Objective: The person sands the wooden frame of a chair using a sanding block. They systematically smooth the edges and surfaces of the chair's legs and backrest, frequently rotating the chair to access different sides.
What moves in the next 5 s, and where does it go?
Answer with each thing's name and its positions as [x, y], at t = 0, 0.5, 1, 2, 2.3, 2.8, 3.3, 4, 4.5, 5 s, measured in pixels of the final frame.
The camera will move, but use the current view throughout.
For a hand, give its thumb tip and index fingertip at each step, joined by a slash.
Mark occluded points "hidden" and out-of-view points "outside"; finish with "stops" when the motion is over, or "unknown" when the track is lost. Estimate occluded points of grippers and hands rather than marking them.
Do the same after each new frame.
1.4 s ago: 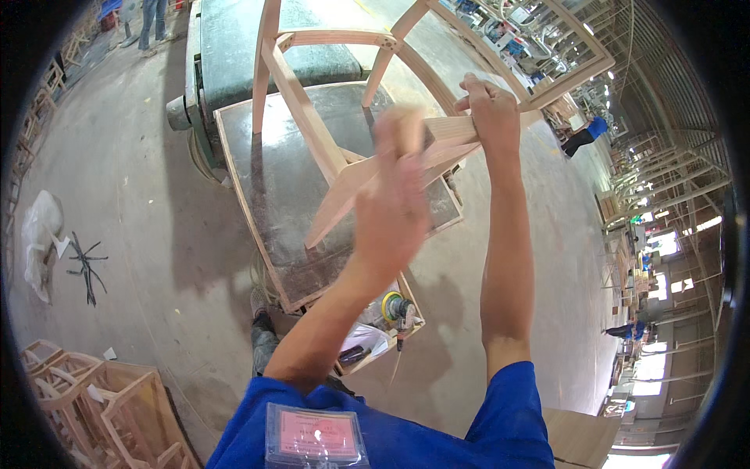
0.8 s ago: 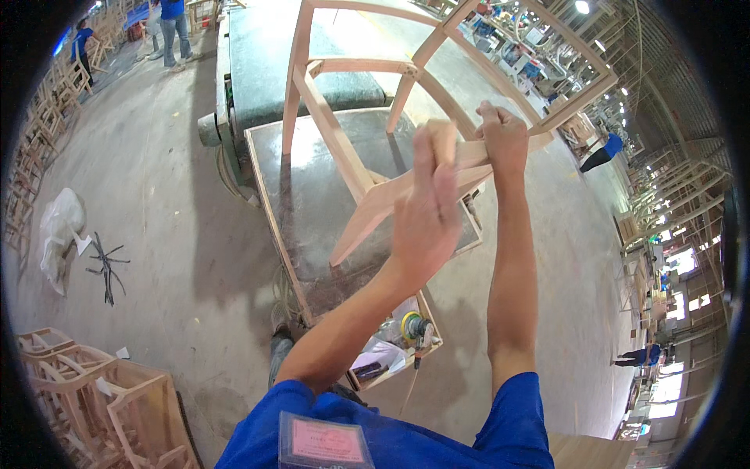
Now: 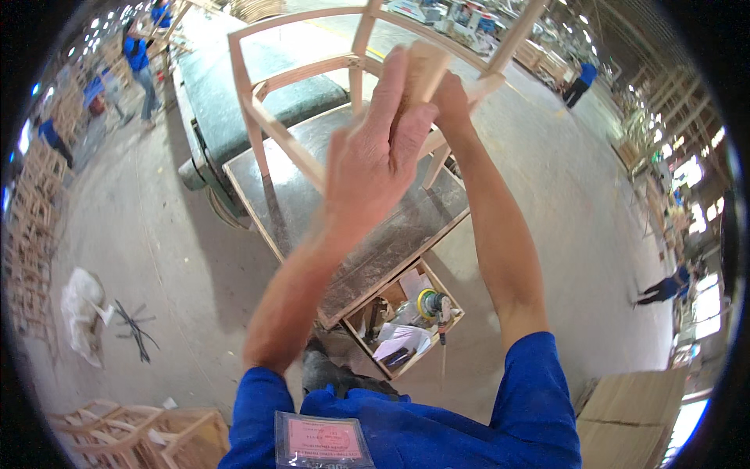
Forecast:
wooden sanding block: [422, 77] [363, 149] [343, 184] [368, 131] [362, 135] [404, 117] [404, 115] [336, 175] [345, 176] [386, 129]
left hand: [411, 118]/[387, 65] [336, 180]/[371, 148] [323, 191]/[359, 153] [361, 146]/[401, 134] [350, 146]/[395, 135] [394, 126]/[423, 115] [382, 132]/[418, 115] [321, 190]/[349, 157] [330, 193]/[363, 159] [373, 143]/[396, 128]
right hand: [414, 69]/[415, 75] [431, 71]/[420, 78] [431, 68]/[418, 73] [426, 65]/[412, 80] [455, 61]/[419, 74] [467, 62]/[418, 54] [479, 72]/[427, 66] [471, 72]/[432, 57] [462, 73]/[432, 59] [474, 75]/[442, 52]

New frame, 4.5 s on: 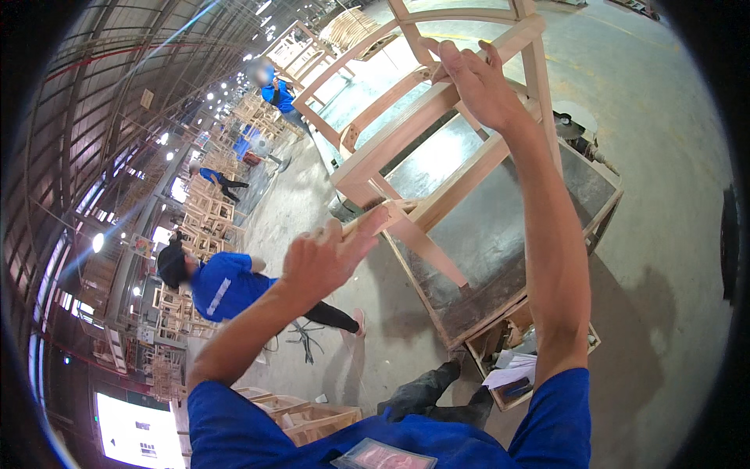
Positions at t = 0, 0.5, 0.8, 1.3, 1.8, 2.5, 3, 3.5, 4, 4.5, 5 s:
wooden sanding block: [369, 220] [386, 165] [355, 167] [390, 168] [430, 107] [344, 156] [407, 139] [447, 101] [351, 143] [324, 136] [324, 117]
left hand: [364, 237]/[378, 201] [373, 186]/[400, 158] [339, 173]/[361, 148] [381, 166]/[414, 143] [411, 131]/[452, 105] [322, 162]/[364, 144] [392, 164]/[420, 129] [438, 120]/[452, 86] [349, 158]/[348, 139] [331, 134]/[322, 126] [329, 128]/[314, 123]
right hand: [442, 55]/[430, 53] [454, 49]/[430, 40] [453, 49]/[429, 47] [479, 40]/[454, 43] [508, 33]/[471, 49] [433, 69]/[461, 104] [362, 168]/[436, 79] [369, 163]/[441, 128] [352, 228]/[373, 207] [360, 133]/[380, 129] [363, 138]/[377, 143]

